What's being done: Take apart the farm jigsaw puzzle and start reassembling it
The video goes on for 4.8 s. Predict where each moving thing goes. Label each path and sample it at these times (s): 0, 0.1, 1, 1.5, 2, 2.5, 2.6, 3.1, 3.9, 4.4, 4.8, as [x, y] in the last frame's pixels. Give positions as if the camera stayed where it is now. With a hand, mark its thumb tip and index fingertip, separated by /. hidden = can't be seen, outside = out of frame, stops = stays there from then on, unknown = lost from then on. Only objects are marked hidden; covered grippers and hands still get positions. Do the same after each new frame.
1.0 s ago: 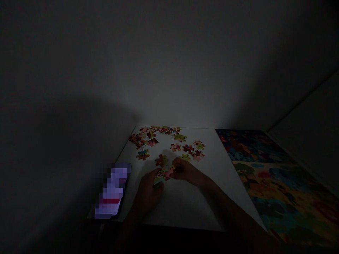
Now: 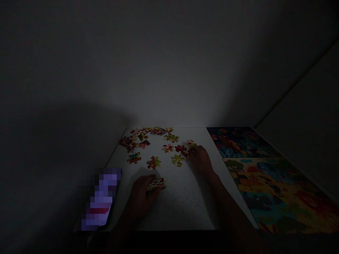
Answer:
red and peach jigsaw piece: [190, 155] [190, 155] [190, 155] [192, 156] [174, 163] stops
green jigsaw piece: [171, 138] [171, 138] [171, 138] [171, 138] [171, 138] [171, 138] [171, 138] [171, 138] [171, 138] [170, 138] [168, 146]
left hand: [157, 187]/[156, 178] [157, 188]/[157, 180] [157, 190]/[158, 183] [158, 190]/[158, 184] [159, 191]/[158, 183] [158, 191]/[158, 183] [157, 190]/[157, 182] [157, 190]/[158, 181] [157, 189]/[157, 180] [157, 188]/[157, 179] [152, 181]/[150, 173]
right hand: [190, 153]/[188, 151] [181, 159]/[177, 158] [200, 150]/[196, 149] [191, 160]/[194, 153] [189, 148]/[188, 146] [193, 147]/[196, 145] [194, 148]/[198, 145] [179, 140]/[180, 136] [183, 140]/[180, 136] [170, 142]/[174, 139] [169, 147]/[170, 142]

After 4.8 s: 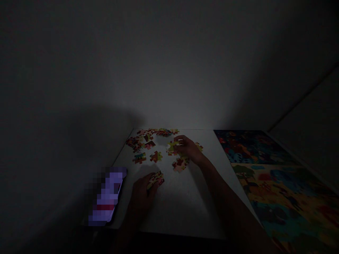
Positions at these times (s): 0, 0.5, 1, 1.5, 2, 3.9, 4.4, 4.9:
green jigsaw piece: [172, 147] [157, 178] hidden hidden hidden hidden hidden hidden
yellow-green and orange jigsaw piece: [174, 131] [174, 131] [171, 131] [182, 142] [187, 143] hidden hidden hidden
left hand: [155, 182]/[154, 174] [157, 185]/[155, 175] [155, 191]/[159, 177] [158, 186]/[159, 179] [157, 186]/[156, 175] [157, 188]/[159, 175] stops
right hand: [173, 149]/[174, 143] [158, 181]/[163, 176] [174, 136]/[172, 132] [182, 143]/[181, 140] [187, 140]/[188, 140] unknown

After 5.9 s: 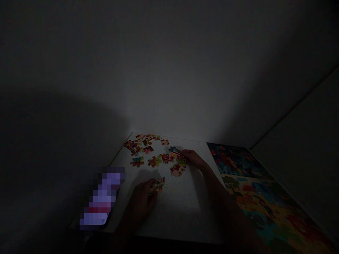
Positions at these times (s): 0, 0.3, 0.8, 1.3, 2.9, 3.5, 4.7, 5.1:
red striped jigsaw piece: [175, 153] [171, 160] stops
teal jigsaw piece: [173, 150] [173, 150] [178, 146] [161, 180] hidden hidden hidden hidden
orange and brown jigsaw piece: [165, 142] [165, 142] [165, 142] [165, 142] [165, 142] [165, 142] [165, 180] [161, 184]
right hand: [178, 152]/[179, 157] [174, 150]/[176, 148] [179, 148]/[179, 151] [163, 194]/[159, 190] [165, 149]/[163, 147] [165, 146]/[168, 143] [165, 185]/[167, 183] [164, 188]/[165, 185]

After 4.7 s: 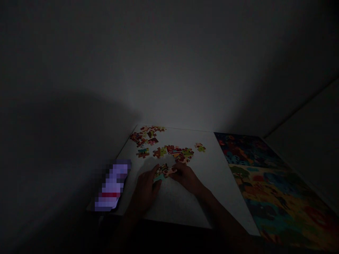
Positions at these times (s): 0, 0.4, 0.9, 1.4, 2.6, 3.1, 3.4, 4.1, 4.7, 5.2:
yellow and red jigsaw piece: [162, 129] [162, 129] [162, 129] [165, 135] [164, 169] hidden hidden hidden hidden hidden
cream and red jigsaw piece: hidden hidden hidden hidden [154, 128] [154, 128] [154, 129] [176, 140] [184, 141] [163, 170]
left hand: [158, 180]/[159, 165] [160, 182]/[159, 166] [160, 181]/[160, 166] [159, 184]/[162, 175] [160, 177]/[157, 163] [160, 179]/[160, 165] [158, 182]/[161, 168] [160, 180]/[161, 166] stops
right hand: [170, 175]/[172, 173] [169, 178]/[170, 174] [168, 140]/[166, 138] [165, 138]/[166, 137] [166, 171]/[170, 166] [166, 159]/[167, 163] [156, 134]/[155, 131] [177, 142]/[179, 140] [181, 142]/[184, 137] [166, 173]/[171, 167]

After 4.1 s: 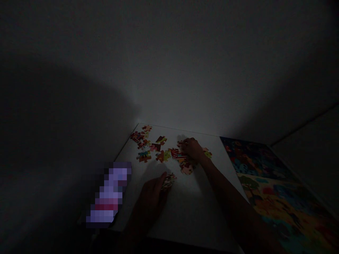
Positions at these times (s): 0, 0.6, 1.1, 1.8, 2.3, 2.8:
cream and red jigsaw piece: [182, 143] [192, 146] [172, 182] hidden hidden hidden
brown and green jigsaw piece: [162, 140] [162, 140] [162, 140] [162, 140] [160, 140] [173, 140]
left hand: [165, 189]/[166, 173] [163, 188]/[163, 172] [165, 189]/[165, 171] [168, 192]/[168, 175] [166, 195]/[171, 181] [165, 187]/[164, 174]
right hand: [182, 145]/[183, 142] [187, 146]/[190, 140] [173, 183]/[178, 175] [172, 189]/[177, 184] [161, 143]/[165, 139] [174, 142]/[177, 137]

